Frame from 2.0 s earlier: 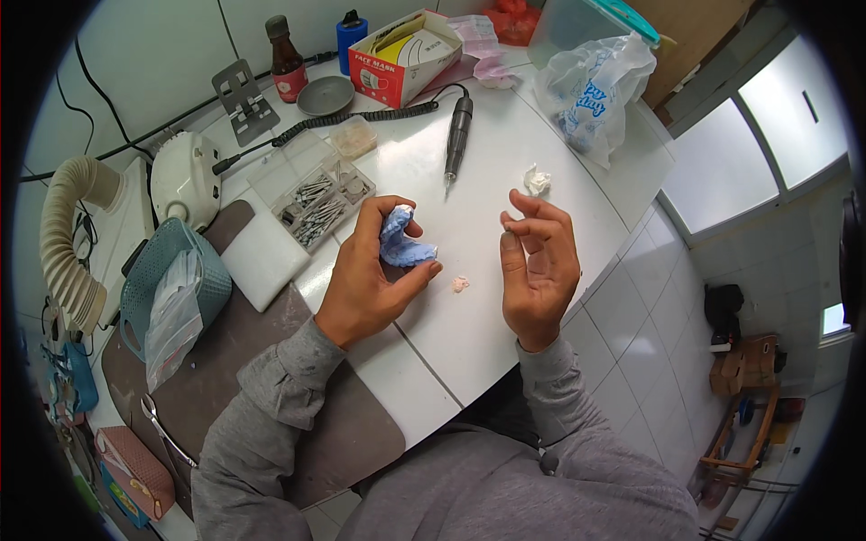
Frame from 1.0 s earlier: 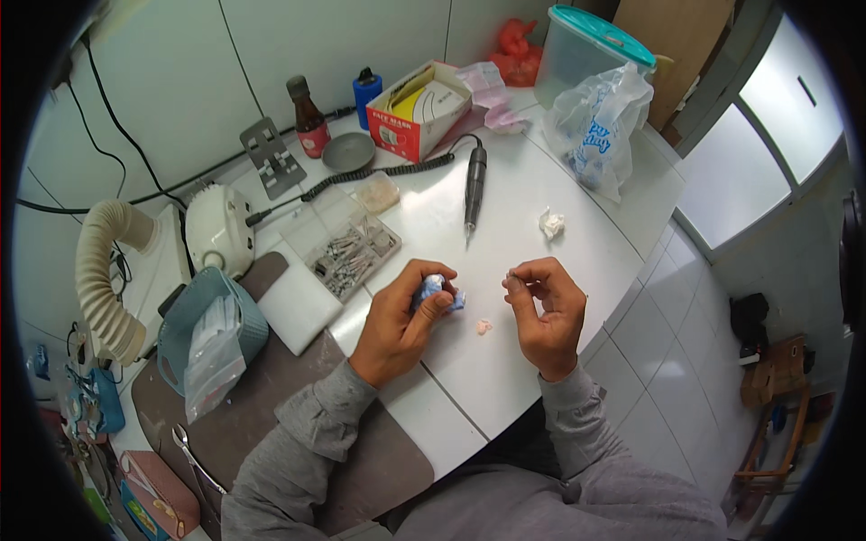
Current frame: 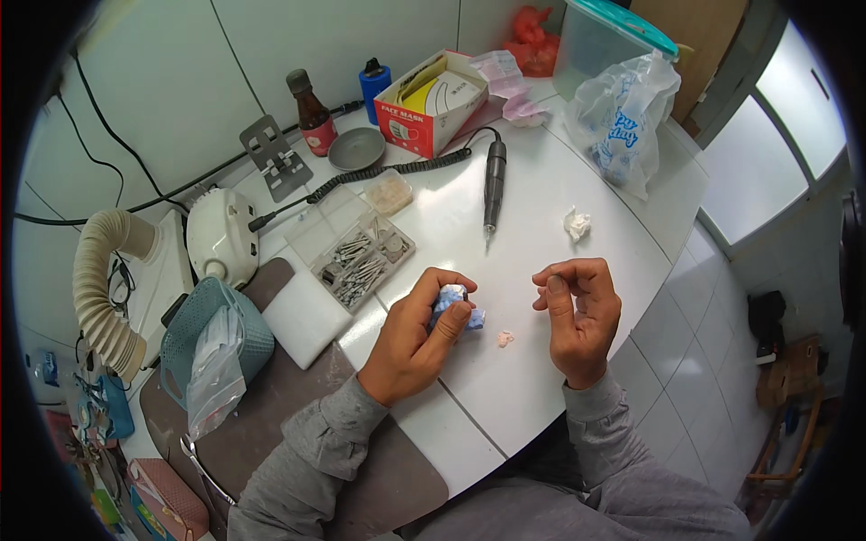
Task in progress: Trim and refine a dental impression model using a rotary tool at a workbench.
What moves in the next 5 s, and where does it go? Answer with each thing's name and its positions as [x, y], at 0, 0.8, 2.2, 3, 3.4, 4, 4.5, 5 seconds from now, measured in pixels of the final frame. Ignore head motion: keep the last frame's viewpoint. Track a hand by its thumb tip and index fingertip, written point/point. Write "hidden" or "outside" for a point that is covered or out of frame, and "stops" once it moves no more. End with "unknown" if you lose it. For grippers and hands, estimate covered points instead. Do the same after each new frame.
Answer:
left hand: [467, 304]/[467, 293] [471, 301]/[467, 288] [462, 308]/[461, 296] [444, 310]/[456, 296] [444, 310]/[456, 296] stops
right hand: [549, 277]/[553, 275] [496, 283]/[492, 276] [480, 313]/[478, 301] [472, 323]/[469, 313] [471, 327]/[470, 315] [469, 327]/[463, 314] stops

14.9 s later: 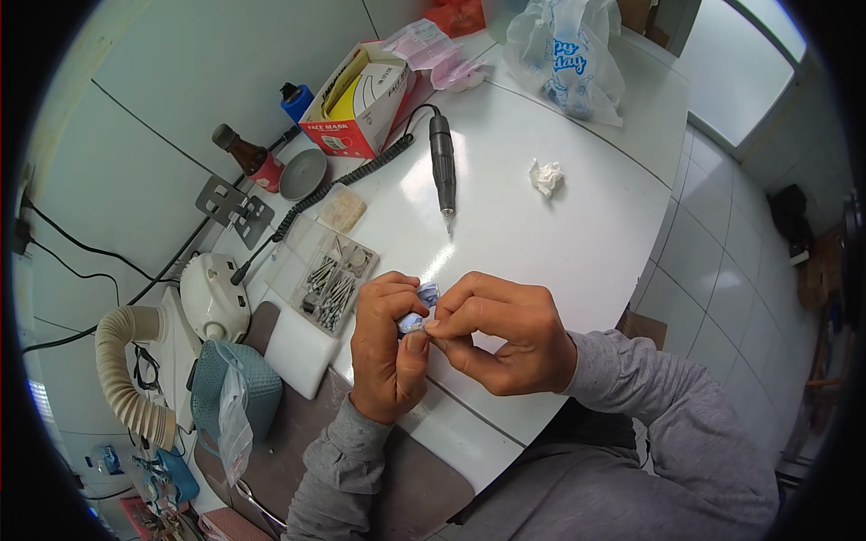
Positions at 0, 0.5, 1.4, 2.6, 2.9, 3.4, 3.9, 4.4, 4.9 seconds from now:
blue dental model: [415, 314] [414, 314] [415, 315] [400, 298] [400, 299] [387, 289] [382, 284] [392, 284] [402, 291]
small scalpel blade: hidden hidden hidden [457, 250] [465, 261] [470, 258] [468, 248] [463, 246] [472, 261]
left hand: [421, 330]/[420, 306] [420, 329]/[417, 308] [421, 332]/[419, 304] [376, 297]/[375, 267] [372, 288]/[381, 265] [394, 290]/[380, 250] [424, 305]/[373, 232] [432, 298]/[374, 239] [445, 291]/[390, 259]
right hand: [448, 338]/[441, 331] [444, 342]/[436, 334] [447, 338]/[439, 332] [482, 257]/[481, 252] [484, 257]/[481, 252] [489, 253]/[483, 249] [492, 246]/[481, 242] [486, 246]/[476, 240] [457, 143]/[436, 136]

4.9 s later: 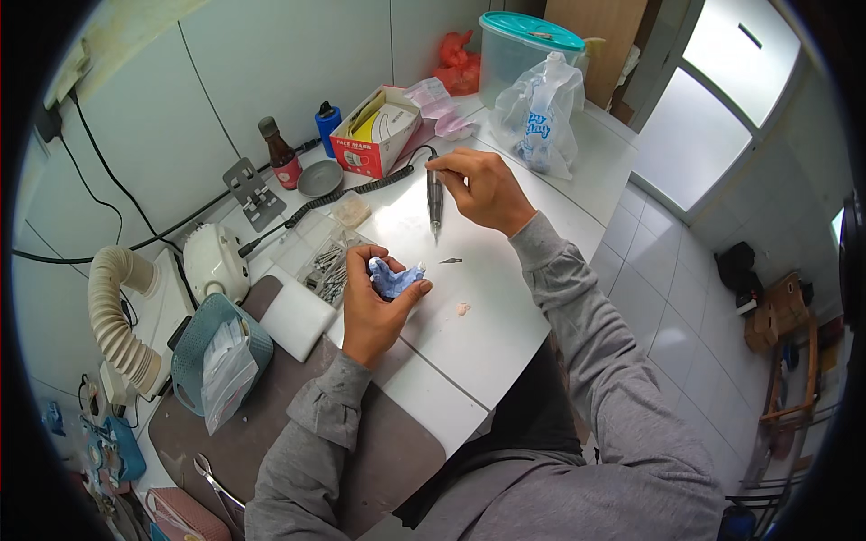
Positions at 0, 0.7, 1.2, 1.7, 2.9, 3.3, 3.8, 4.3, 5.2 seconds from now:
small scalpel blade: [451, 261] [451, 261] [451, 261] [451, 261] [462, 267] [513, 335] [523, 349] [494, 296] [461, 266]
left hand: [426, 283]/[386, 255] [428, 290]/[408, 270] [432, 289]/[412, 270] [429, 290]/[410, 270] [426, 279]/[410, 263] [427, 283]/[411, 265] [428, 284]/[411, 265] [431, 289]/[420, 267] [433, 290]/[423, 267]
right hand: [449, 176]/[435, 169] [450, 203]/[418, 202] [452, 200]/[418, 198] [450, 199]/[415, 193] [480, 276]/[475, 270] [538, 356]/[525, 339] [538, 352]/[536, 350] [507, 292]/[501, 281] [469, 272]/[470, 267]

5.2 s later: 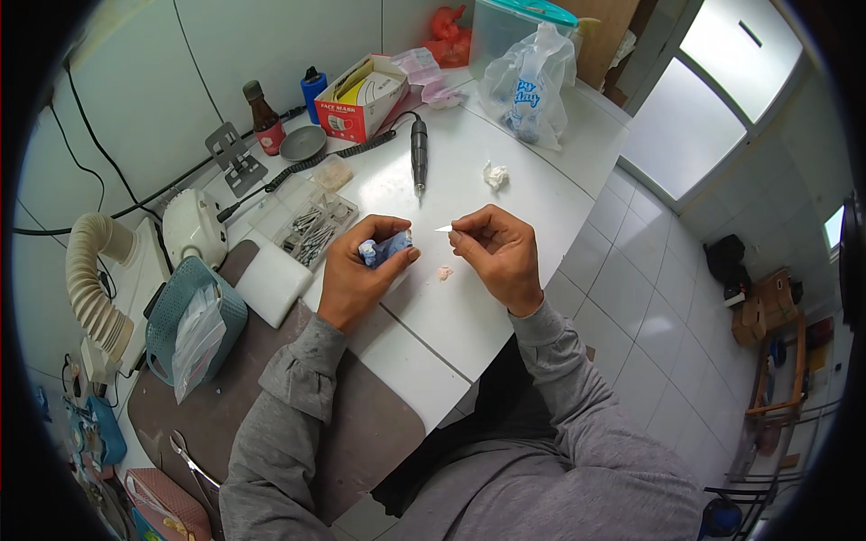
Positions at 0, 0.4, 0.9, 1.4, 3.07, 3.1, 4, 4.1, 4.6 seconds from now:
crumpled white tissue: [495, 176] [495, 176] [495, 176] [495, 176] [479, 199] [475, 207] [430, 238] [427, 238] [409, 243]
left hand: [415, 254]/[406, 230] [414, 252]/[402, 230] [418, 254]/[405, 231] [418, 254]/[404, 235] [412, 247]/[403, 223] [416, 249]/[407, 228] [417, 254]/[407, 251] [413, 253]/[405, 252] [419, 250]/[407, 242]
right hand: [453, 237]/[455, 231] [454, 234]/[456, 227] [456, 229]/[452, 221] [452, 234]/[454, 227] [488, 196]/[487, 188] [485, 201]/[484, 195] [454, 221]/[450, 216] [451, 223]/[448, 213] [430, 250]/[430, 228]

